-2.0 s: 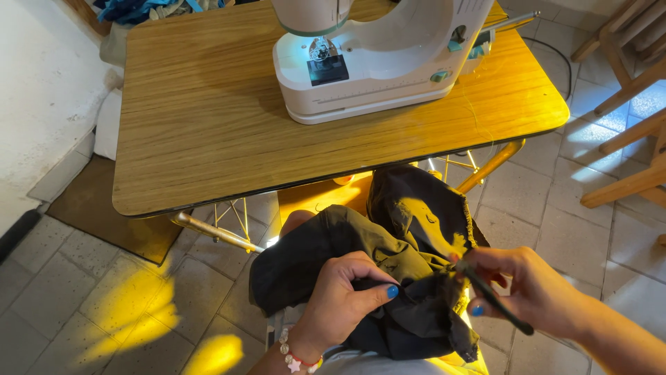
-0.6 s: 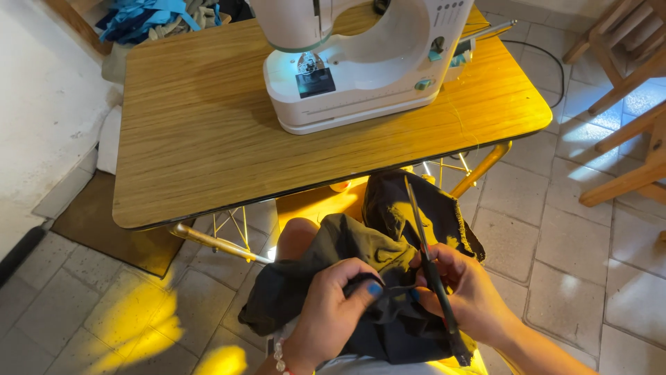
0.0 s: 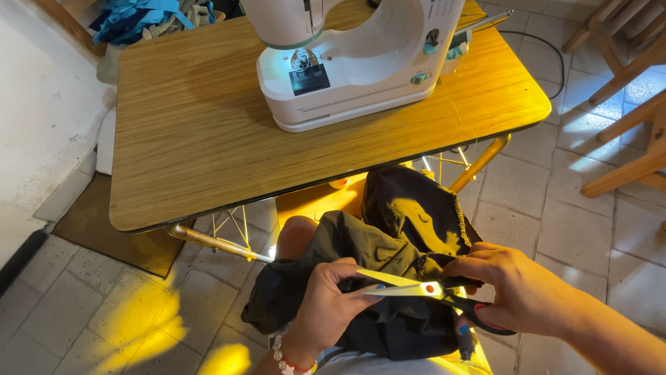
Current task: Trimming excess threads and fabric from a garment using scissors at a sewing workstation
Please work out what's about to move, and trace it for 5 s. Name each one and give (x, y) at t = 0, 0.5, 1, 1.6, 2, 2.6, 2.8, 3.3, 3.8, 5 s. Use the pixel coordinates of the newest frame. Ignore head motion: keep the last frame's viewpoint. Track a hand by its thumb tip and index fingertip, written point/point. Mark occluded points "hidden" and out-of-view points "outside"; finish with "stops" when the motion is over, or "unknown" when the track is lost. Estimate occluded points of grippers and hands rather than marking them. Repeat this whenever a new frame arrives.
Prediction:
red and black handled scissors: (433, 290) (432, 291) (436, 292) (431, 293) (422, 291) (420, 291) (444, 279) (491, 273) (521, 285) (404, 249)
left hand: (385, 294)/(388, 282) (387, 295)/(385, 288) (377, 291)/(375, 286) (380, 291)/(373, 296) (383, 293)/(367, 303) (382, 292)/(372, 296) (375, 285)/(376, 281) (311, 271)/(312, 249) (328, 266)/(341, 253) (365, 283)/(369, 278)
right hand: (463, 305)/(442, 279) (457, 314)/(439, 281) (459, 317)/(445, 282) (453, 317)/(444, 287) (441, 319)/(431, 282) (436, 326)/(439, 293) (444, 320)/(446, 291) (500, 318)/(480, 275) (508, 289)/(481, 288) (400, 271)/(392, 259)

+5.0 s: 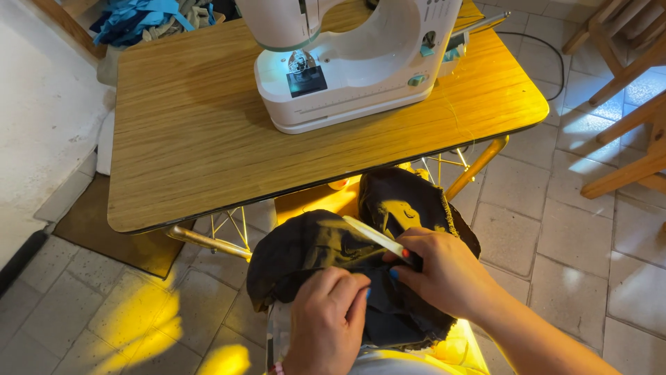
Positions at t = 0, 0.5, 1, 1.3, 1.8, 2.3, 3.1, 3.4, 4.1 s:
red and black handled scissors: (402, 251) (415, 247) (423, 256) (429, 257) (430, 258) (426, 263) (438, 262) stops
left hand: (362, 286)/(365, 280) (367, 280)/(373, 274) (373, 277)/(381, 275) (388, 276)/(393, 271) (388, 277)/(392, 283) (396, 293)/(412, 296) (385, 279)/(392, 275) (399, 278)/(400, 287) (367, 271)/(374, 265)
right hand: (398, 273)/(390, 261) (394, 264)/(392, 265) (404, 281)/(396, 274) (412, 281)/(401, 273) (412, 282)/(402, 273) (406, 284)/(407, 290) (418, 282)/(411, 274) stops

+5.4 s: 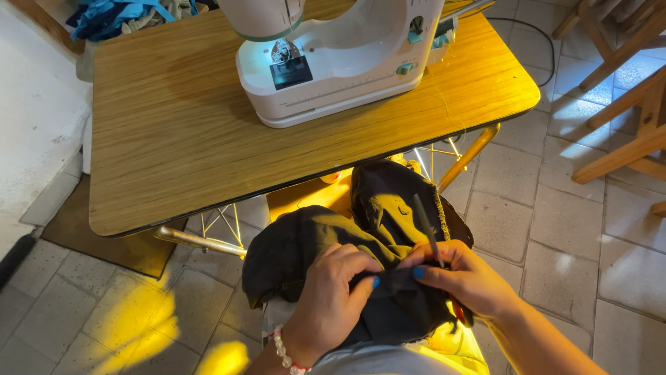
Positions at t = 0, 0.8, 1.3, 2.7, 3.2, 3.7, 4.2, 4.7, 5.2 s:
red and black handled scissors: (437, 255) (434, 248) (425, 259) (415, 249) (435, 242) (486, 287) (480, 288) (489, 279) (505, 269)
left hand: (373, 282)/(382, 275) (394, 295)/(397, 293) (383, 291)/(384, 280) (388, 280)/(389, 285) (397, 283)/(398, 289) (382, 284)/(384, 292) (381, 285)/(385, 289) (382, 284)/(387, 288) (377, 290)/(387, 288)
right hand: (416, 276)/(402, 270) (414, 275)/(404, 259) (401, 279)/(398, 270) (389, 267)/(390, 258) (418, 244)/(408, 228) (458, 284)/(437, 259) (418, 286)/(419, 288) (413, 285)/(418, 286) (417, 291)/(409, 275)

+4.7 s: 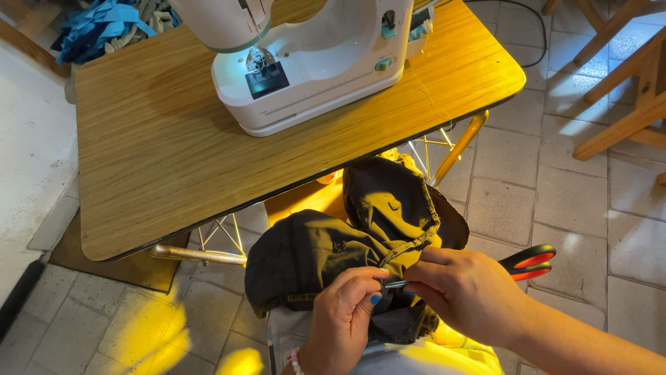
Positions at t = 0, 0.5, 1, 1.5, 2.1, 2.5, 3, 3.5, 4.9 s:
red and black handled scissors: (484, 273) (499, 262) (492, 263) (489, 281) (490, 278) (493, 282) (494, 282) (490, 280) (492, 286)
left hand: (374, 288)/(381, 291) (371, 294)/(382, 290) (372, 294)/(372, 302) (370, 294)/(372, 301) (373, 293)/(374, 303) (372, 296)/(375, 304) (371, 298)/(373, 303) (369, 299)/(371, 305) (369, 310)/(371, 311)
right hand: (407, 285)/(413, 286) (411, 291)/(403, 275) (430, 266)/(410, 261) (411, 290)/(409, 286) (417, 293)/(410, 292) (422, 296)/(398, 279) (408, 291)/(416, 290) (410, 294)/(404, 288) (416, 297)/(409, 293)

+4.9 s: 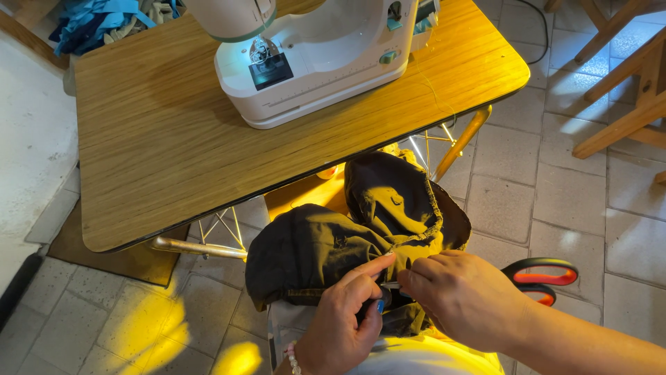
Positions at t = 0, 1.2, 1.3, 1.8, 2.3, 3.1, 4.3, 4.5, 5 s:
left hand: (372, 305)/(374, 306) (370, 308)/(369, 307) (371, 307)/(369, 305) (371, 306)/(368, 305) (368, 306)/(366, 306) (363, 312)/(360, 310) (360, 315)/(356, 312) stops
right hand: (418, 292)/(411, 288) (403, 292)/(413, 290) (403, 291)/(413, 290) (408, 293)/(404, 281) (422, 296)/(410, 289) (405, 293)/(422, 295) (406, 296)/(414, 298) (396, 297)/(415, 298) (413, 297)/(411, 297)

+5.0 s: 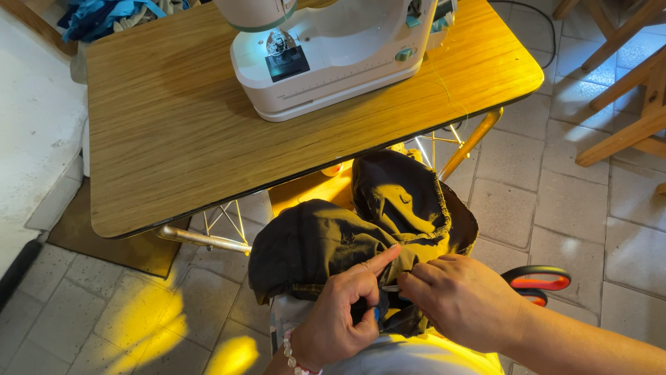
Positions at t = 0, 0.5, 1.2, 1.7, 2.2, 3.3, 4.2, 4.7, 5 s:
red and black handled scissors: (491, 286) (491, 283) (477, 283) (459, 280) (469, 293) (488, 290) (487, 303) (465, 276) (465, 280)
black garment: (366, 242) (365, 242) (361, 248) (356, 249) (365, 253) (385, 233) (382, 227) stops
left hand: (366, 314)/(364, 308) (364, 316)/(363, 311) (355, 307)/(359, 305) (288, 300)/(287, 285) (259, 264)/(267, 260) (443, 294)/(425, 280) (414, 268)/(423, 270) (423, 264)/(419, 268) (435, 267)/(428, 273)
right hand: (419, 296)/(417, 296) (403, 294)/(420, 293) (405, 255)/(402, 241) (393, 264)/(396, 270) (437, 270)/(434, 274) (435, 275)/(444, 277) (440, 254)/(435, 257) (425, 239)/(429, 231) (427, 242)/(428, 235)

